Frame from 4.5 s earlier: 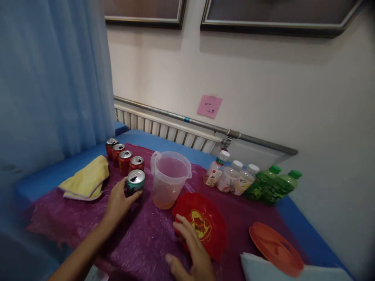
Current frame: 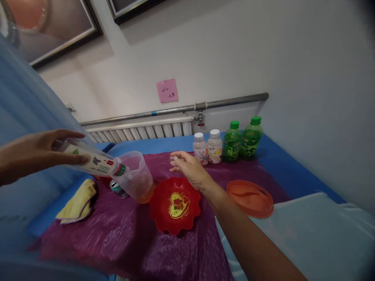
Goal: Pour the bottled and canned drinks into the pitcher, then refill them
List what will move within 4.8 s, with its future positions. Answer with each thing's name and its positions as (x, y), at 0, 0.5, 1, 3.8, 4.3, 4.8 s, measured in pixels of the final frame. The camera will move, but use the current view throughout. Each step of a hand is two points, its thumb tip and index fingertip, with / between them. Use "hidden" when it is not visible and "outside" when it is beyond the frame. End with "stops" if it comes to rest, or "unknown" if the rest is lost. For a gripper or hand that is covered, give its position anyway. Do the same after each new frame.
small white bottle cap: (175, 159) (166, 163) (148, 176) hidden hidden hidden
right hand: (172, 160)/(170, 156) (163, 169)/(163, 159) (144, 190)/(142, 170) (167, 180)/(158, 166) (182, 152)/(182, 140) (242, 121)/(247, 109)

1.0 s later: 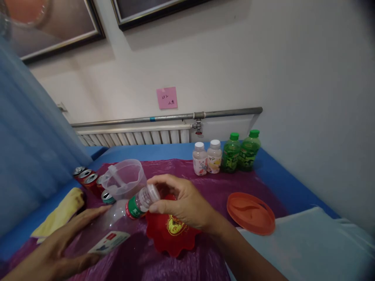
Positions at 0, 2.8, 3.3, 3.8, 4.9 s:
small bottle with pink label: (200, 159) (200, 159) (200, 159) (201, 159) (143, 220)
small white bottle cap: (152, 193) hidden hidden hidden (73, 151)
wide white cap of pink-label bottle: (199, 145) (199, 145) (199, 145) (199, 146) (158, 183)
right hand: (146, 209)/(144, 185) (167, 193)/(158, 177) (187, 165)/(187, 152) (253, 138)/(257, 125) (155, 191)/(158, 168)

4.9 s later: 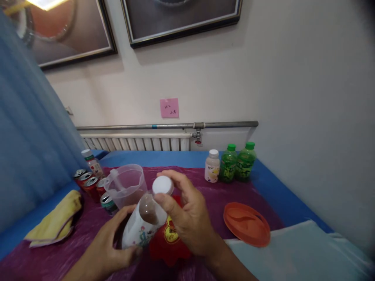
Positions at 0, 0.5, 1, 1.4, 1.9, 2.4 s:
small bottle with pink label: (142, 224) (72, 192) (87, 170) (101, 168) (98, 170) hidden
wide white cap of pink-label bottle: (162, 186) (178, 176) (175, 176) (175, 178) (171, 183) (166, 179)
left hand: (140, 243)/(141, 209) (66, 201)/(63, 187) (85, 169)/(85, 160) (91, 167)/(102, 157) (91, 172)/(95, 162) unknown
right hand: (158, 194)/(161, 173) (174, 181)/(178, 165) (170, 183)/(175, 164) (170, 181)/(171, 169) (165, 182)/(168, 180) (165, 180)/(165, 175)

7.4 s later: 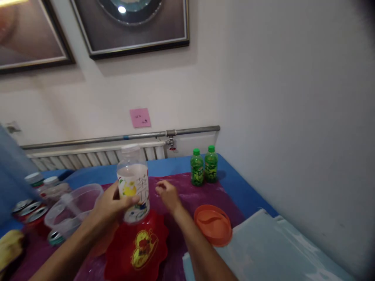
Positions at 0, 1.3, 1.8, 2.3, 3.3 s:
small bottle with yellow label: (134, 186) (18, 216) (33, 205) (38, 202) (34, 203)
wide white cap of yellow-label bottle: (130, 149) (102, 213) (107, 209) (108, 209) (120, 197)
left hand: (139, 194)/(136, 184) outside/(5, 217) (5, 200)/(30, 188) (15, 193)/(40, 186) (33, 215)/(31, 194)
right hand: (140, 181)/(138, 172) (98, 217)/(96, 208) (103, 211)/(100, 205) (104, 212)/(100, 206) (119, 198)/(116, 191)

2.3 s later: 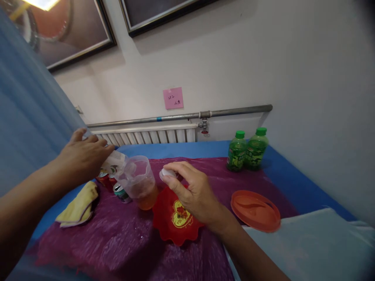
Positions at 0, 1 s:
wide white cap of yellow-label bottle: (167, 174) (171, 167)
left hand: (99, 153)/(111, 152) (112, 171)/(106, 157)
right hand: (165, 176)/(161, 171) (172, 168)/(168, 162)

